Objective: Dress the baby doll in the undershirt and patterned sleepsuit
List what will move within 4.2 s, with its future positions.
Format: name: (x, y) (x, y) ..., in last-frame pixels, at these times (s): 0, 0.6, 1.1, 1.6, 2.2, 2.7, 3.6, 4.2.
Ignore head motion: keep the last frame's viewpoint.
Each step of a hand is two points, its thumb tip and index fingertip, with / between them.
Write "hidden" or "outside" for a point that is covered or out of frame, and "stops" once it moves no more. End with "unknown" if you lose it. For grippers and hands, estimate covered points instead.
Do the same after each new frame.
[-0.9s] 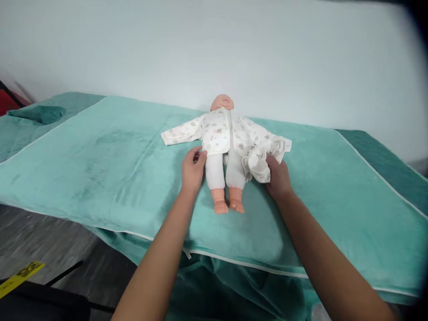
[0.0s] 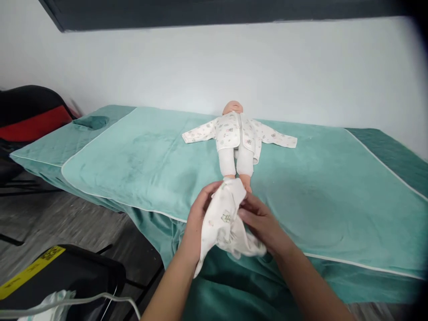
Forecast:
white patterned baby pants: (226, 223) (231, 228) (240, 217) (219, 202) (237, 184) (220, 202) (224, 200) (238, 205)
left hand: (229, 206)/(224, 184) (235, 216)/(237, 202) (238, 190)/(242, 191) (200, 173)/(202, 174) (246, 201)/(247, 182) (232, 172)/(229, 176) (228, 169)/(230, 164) (244, 182)/(240, 184)
right hand: (241, 206)/(229, 199) (245, 192)/(243, 197) (256, 190)/(247, 188) (240, 187)/(239, 185) (246, 149)/(242, 137) (232, 169)/(241, 175) (229, 193)/(223, 194) (257, 184)/(255, 188)

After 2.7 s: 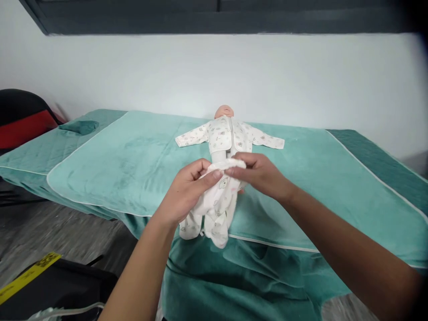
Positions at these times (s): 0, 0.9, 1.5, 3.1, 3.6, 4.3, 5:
white patterned baby pants: (214, 203) (218, 201) (232, 206) (237, 171) (228, 172) (231, 170) (233, 170)
left hand: (224, 175)/(221, 179) (220, 172)/(223, 167) (237, 184)/(233, 185) (237, 149)/(238, 147) (231, 144)/(226, 147) (233, 137)/(228, 142) (230, 143)/(227, 144)
right hand: (224, 172)/(232, 177) (222, 195)/(217, 196) (249, 185)/(248, 189) (255, 152)/(256, 153) (227, 151)/(233, 154) (235, 155)/(228, 148) (234, 161)/(224, 152)

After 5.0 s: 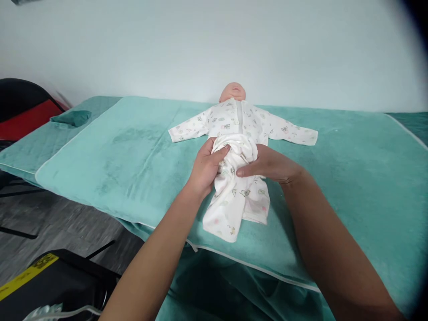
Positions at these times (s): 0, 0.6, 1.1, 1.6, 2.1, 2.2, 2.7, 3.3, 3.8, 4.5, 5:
white patterned baby pants: (235, 185) (245, 183) (253, 198) (250, 215) (246, 217) (246, 217) (245, 213) (246, 211) (246, 212) (237, 202) (230, 191)
left hand: (232, 145)/(229, 144) (244, 158)/(240, 152) (248, 178)/(245, 173) (233, 212)/(234, 210) (217, 219)/(218, 219) (217, 216)/(219, 216) (217, 204)/(221, 208) (221, 206)/(223, 211) (220, 204)/(221, 209) (205, 171)/(204, 175) (206, 151)/(208, 159)
right hand: (237, 173)/(224, 156) (242, 160)/(235, 150) (237, 172)/(240, 171) (238, 181)/(238, 182) (242, 186)/(239, 185) (242, 185)/(239, 185) (233, 185)/(238, 183) (238, 182)/(236, 180) (237, 183)/(235, 179) (234, 186)/(230, 177) (228, 184)/(232, 179)

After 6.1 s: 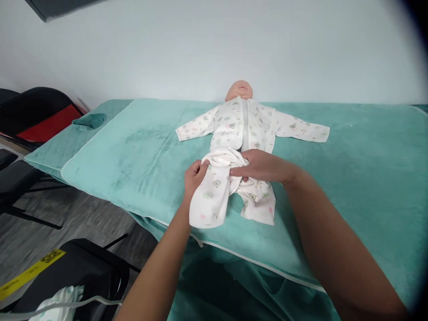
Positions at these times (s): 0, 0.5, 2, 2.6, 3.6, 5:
white patterned baby pants: (232, 187) (231, 186) (237, 183) (237, 186) (240, 183) (240, 182)
white patterned baby shirt: (243, 125) (243, 125) (243, 125) (243, 125) (243, 125) (252, 127)
left hand: (209, 162)/(200, 175) (206, 152)/(202, 167) (203, 152)/(202, 164) (203, 152)/(203, 165) (210, 154)/(207, 160) (194, 145)/(191, 144)
right hand: (231, 177)/(237, 176) (231, 175)/(243, 176) (239, 159)/(242, 159) (230, 170)/(231, 170) (228, 167)/(227, 162) (298, 143)/(303, 144)

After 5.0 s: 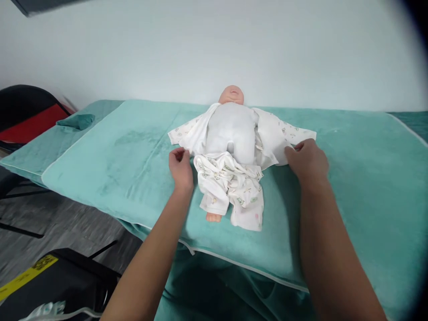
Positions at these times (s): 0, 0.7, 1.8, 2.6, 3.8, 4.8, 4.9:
left hand: (186, 150)/(183, 149) (206, 165)/(207, 157) (206, 164)/(209, 158) (206, 164)/(206, 165) (206, 166)/(206, 167) (202, 163)/(204, 162) (202, 164)/(206, 162)
right hand: (288, 148)/(292, 149) (258, 160)/(255, 155) (241, 174)/(246, 179) (247, 178)/(248, 185) (276, 159)/(283, 157) (254, 178)/(254, 178) (253, 181)/(253, 178)

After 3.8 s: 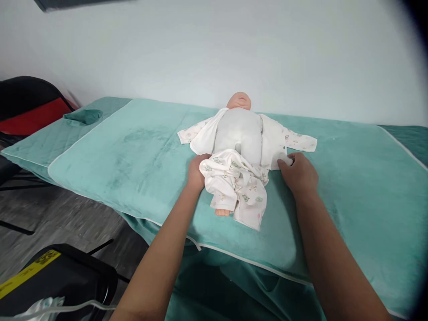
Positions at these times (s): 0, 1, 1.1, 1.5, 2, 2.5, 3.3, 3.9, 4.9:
left hand: (214, 164)/(214, 165) (214, 160)/(214, 159) (214, 160)/(216, 159) (214, 162)/(214, 170) (217, 172)/(217, 169) (217, 173)/(216, 170) (219, 180)/(217, 178) (221, 164)/(218, 160) (216, 146)/(214, 149)
right hand: (281, 160)/(286, 158) (263, 174)/(262, 175) (263, 178)/(261, 175) (266, 168)/(266, 167) (263, 168)/(262, 170) (263, 168)/(262, 171) (260, 171)/(260, 169) (264, 169)/(264, 168) (264, 160)/(259, 151)

